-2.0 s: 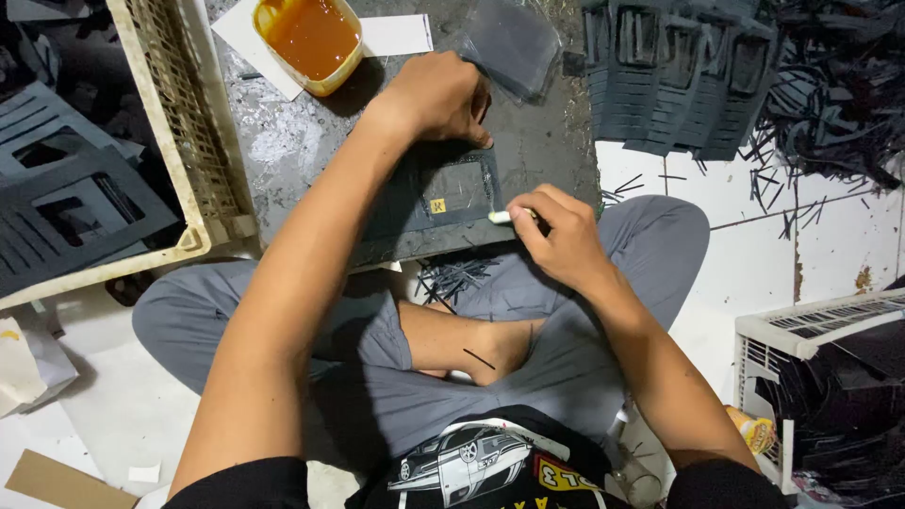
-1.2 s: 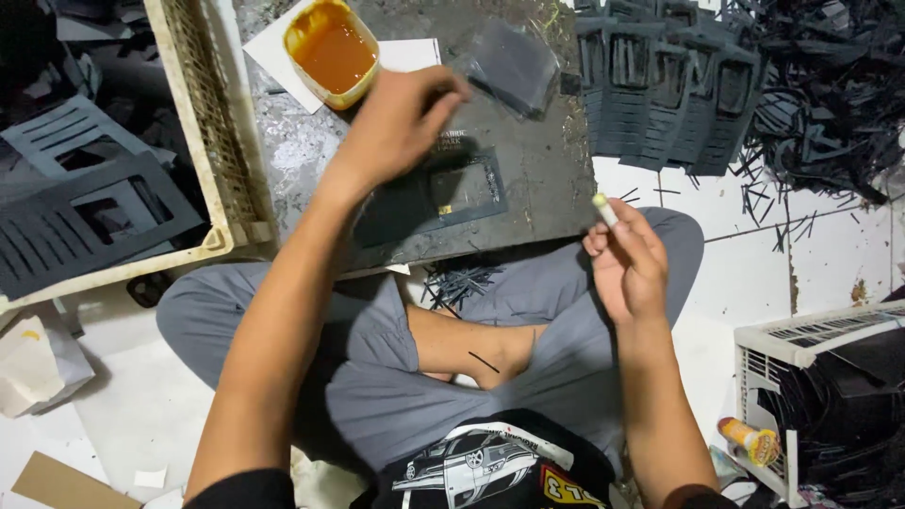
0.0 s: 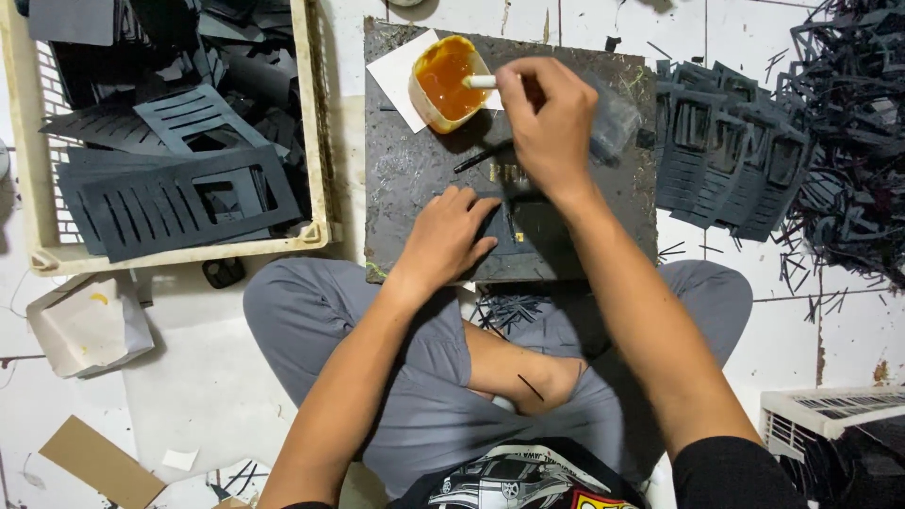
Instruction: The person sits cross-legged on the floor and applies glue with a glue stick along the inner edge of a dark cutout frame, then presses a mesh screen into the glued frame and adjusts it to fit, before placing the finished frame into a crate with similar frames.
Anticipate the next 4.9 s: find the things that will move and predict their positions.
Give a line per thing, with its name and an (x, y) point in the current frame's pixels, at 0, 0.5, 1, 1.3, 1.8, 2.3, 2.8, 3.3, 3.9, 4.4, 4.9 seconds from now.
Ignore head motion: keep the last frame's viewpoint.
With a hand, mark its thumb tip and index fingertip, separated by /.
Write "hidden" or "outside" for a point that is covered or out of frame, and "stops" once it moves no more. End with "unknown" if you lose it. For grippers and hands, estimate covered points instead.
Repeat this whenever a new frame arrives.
white glue applicator stick: (485, 82) (550, 113) (565, 245) (542, 255) (541, 250) (577, 251) (579, 251) (575, 253) (581, 248) (592, 250) (589, 256)
right hand: (507, 72)/(503, 74) (569, 103)/(538, 104) (578, 256)/(573, 245) (541, 265)/(543, 253) (542, 268)/(543, 255) (573, 267)/(572, 255) (574, 271)/(568, 260) (573, 266)/(576, 254) (575, 263)/(573, 253) (588, 265)/(582, 258) (583, 269)/(573, 264)

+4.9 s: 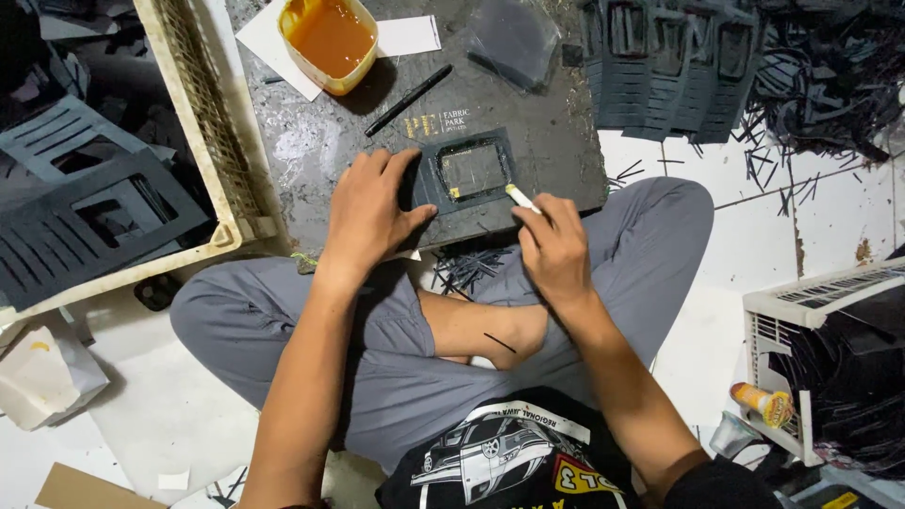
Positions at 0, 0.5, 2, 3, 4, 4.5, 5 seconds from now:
white glue applicator stick: (523, 199) (575, 155) (569, 146) stops
transparent screen sheet: hidden hidden (475, 185) (546, 136) (480, 166) stops
left hand: (429, 214)/(416, 152) (429, 206)/(418, 155) (425, 164)/(449, 137) (428, 143)/(437, 140) (459, 194)/(458, 199) (447, 188)/(446, 202) (453, 194)/(448, 212)
right hand: (528, 214)/(514, 211) (584, 178)/(594, 168) (491, 184)/(483, 176) (607, 138)/(601, 131) (522, 175)/(519, 159) (514, 173)/(515, 152) (516, 175)/(514, 162)

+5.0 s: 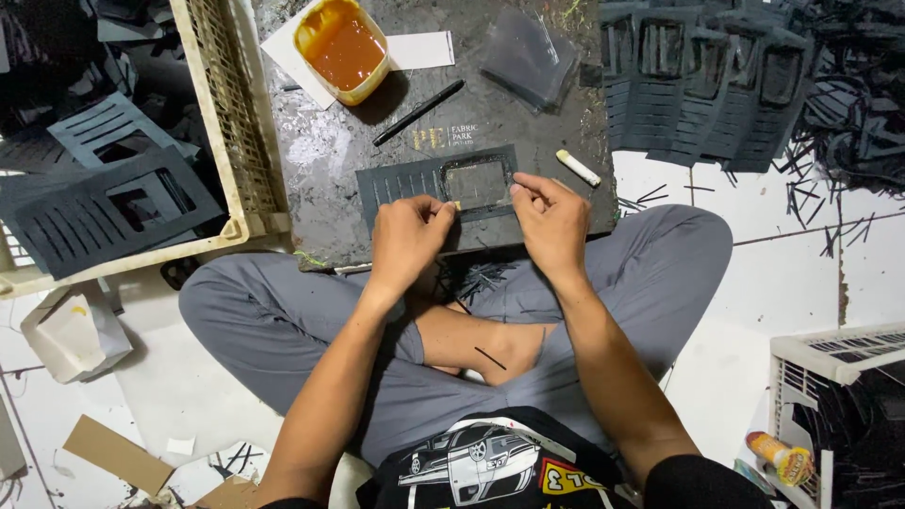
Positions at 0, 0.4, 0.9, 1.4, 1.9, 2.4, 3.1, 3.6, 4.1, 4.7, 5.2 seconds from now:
left hand: (450, 208)/(445, 224) (447, 210)/(443, 226) (449, 214)/(442, 227) (452, 214)/(438, 231) (405, 191)/(412, 198) (435, 169)/(421, 160) (430, 165)/(417, 154) (445, 214)/(418, 174) (440, 212)/(419, 170) (429, 163)/(406, 142) (426, 157)/(409, 144)
right hand: (517, 193)/(516, 180) (516, 195)/(515, 183) (521, 200)/(516, 184) (517, 203)/(517, 186) (524, 203)/(525, 184) (477, 207)/(455, 190) (469, 228)/(442, 223) (478, 242)/(455, 217) (527, 235)/(507, 211) (454, 201)/(432, 189) (514, 221)/(492, 193)

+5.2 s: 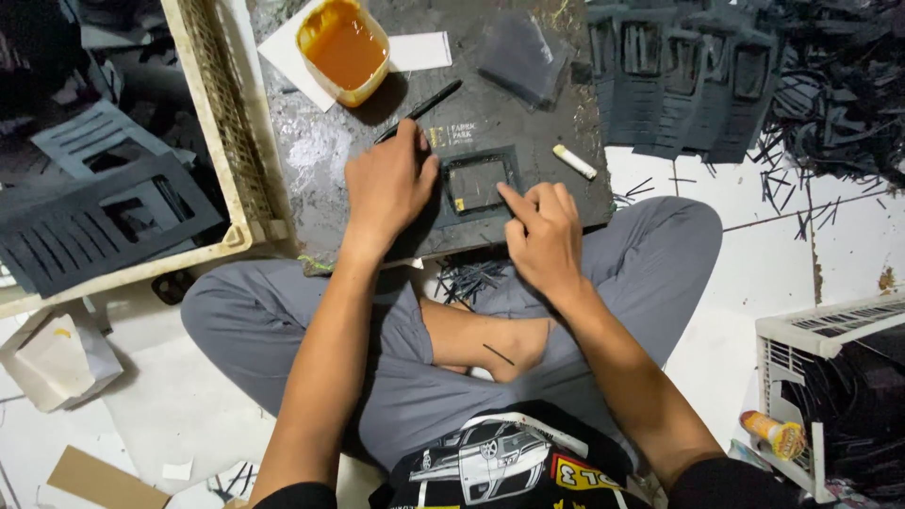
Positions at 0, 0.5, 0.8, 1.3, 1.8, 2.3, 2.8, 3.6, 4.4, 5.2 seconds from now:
dark slotted cutout frame: (443, 189) (440, 189) (441, 188) (437, 192) (440, 192) (439, 189) (450, 183) (467, 230) (581, 278) (778, 85)
transparent screen sheet: (478, 184) (473, 185) (477, 182) (481, 185) (483, 184) (483, 181) (486, 177) (494, 203) (584, 246) (803, 62)
left hand: (431, 160)/(414, 148) (438, 166)/(412, 148) (439, 167)/(413, 149) (502, 146)/(477, 128) (502, 145)/(477, 121) (505, 142)/(477, 115) (453, 138)/(435, 132) (449, 219)/(441, 196) (504, 252)/(508, 244) (584, 213)/(586, 198)
right hand: (519, 217)/(497, 191) (497, 189)/(473, 163) (527, 183)/(504, 163) (530, 181)/(508, 167) (541, 209)/(519, 194) (538, 213)/(516, 190) (558, 232)/(538, 219) (507, 262)/(479, 265) (594, 274)/(584, 258) (798, 126)/(820, 120)

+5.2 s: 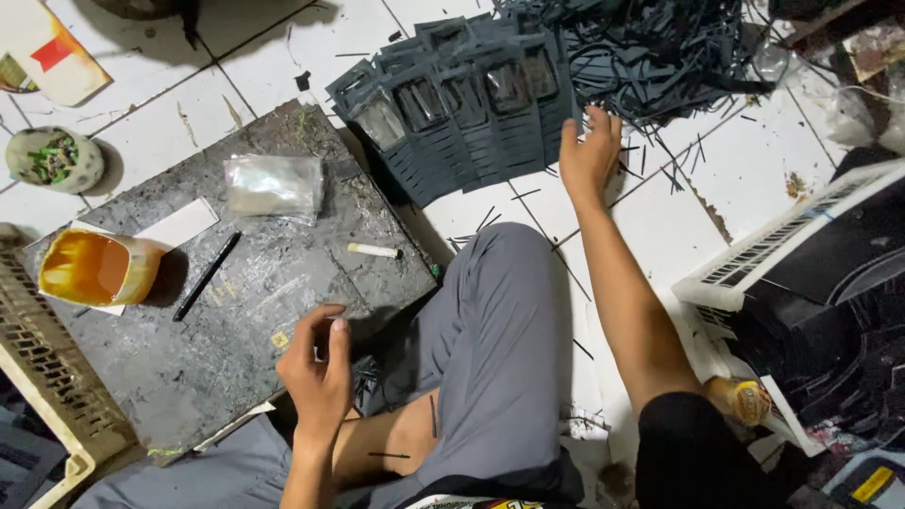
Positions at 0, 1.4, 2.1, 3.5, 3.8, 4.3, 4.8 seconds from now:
white glue applicator stick: (373, 250) (373, 250) (373, 250) (174, 269) (83, 254) (141, 230) (163, 269)
dark slotted cutout frame: hidden (40, 460) (264, 332) (286, 304) (271, 310) (275, 308) (283, 309)
left hand: (340, 324)/(338, 308) (84, 436)/(73, 446) (284, 352)/(291, 328) (314, 323)/(268, 279) (295, 324)/(254, 289) (297, 323)/(259, 284) (304, 317)/(265, 279)
right hand: (570, 125)/(587, 111) (295, 362)/(286, 365) (349, 333)/(338, 332) (177, 276)/(177, 249) (83, 252)/(69, 247) (123, 207)/(154, 219) (161, 258)/(152, 257)

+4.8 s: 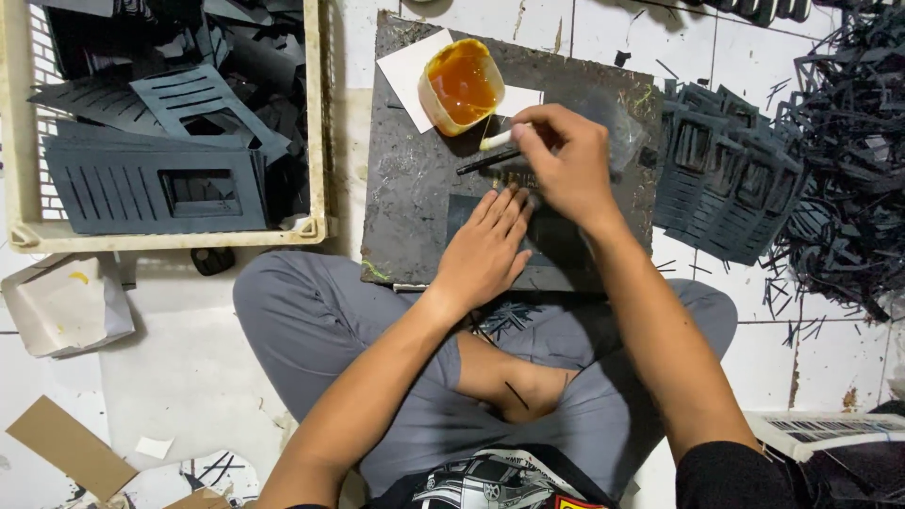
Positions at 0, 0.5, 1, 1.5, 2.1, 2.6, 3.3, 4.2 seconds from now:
white glue applicator stick: (502, 139) (625, 139) (559, 229) (541, 223) (538, 267) (549, 269) (544, 271) (566, 275)
left hand: (530, 250)/(532, 200) (522, 237)/(529, 200) (509, 233)/(518, 206) (512, 232)/(517, 205) (510, 233)/(518, 208) (516, 249)/(521, 208) stops
right hand: (516, 131)/(513, 125) (655, 136)/(637, 142) (575, 237)/(571, 226) (555, 227)/(552, 223) (553, 267)/(548, 267) (560, 274)/(557, 269) (554, 282)/(553, 273) (577, 286)/(574, 278)

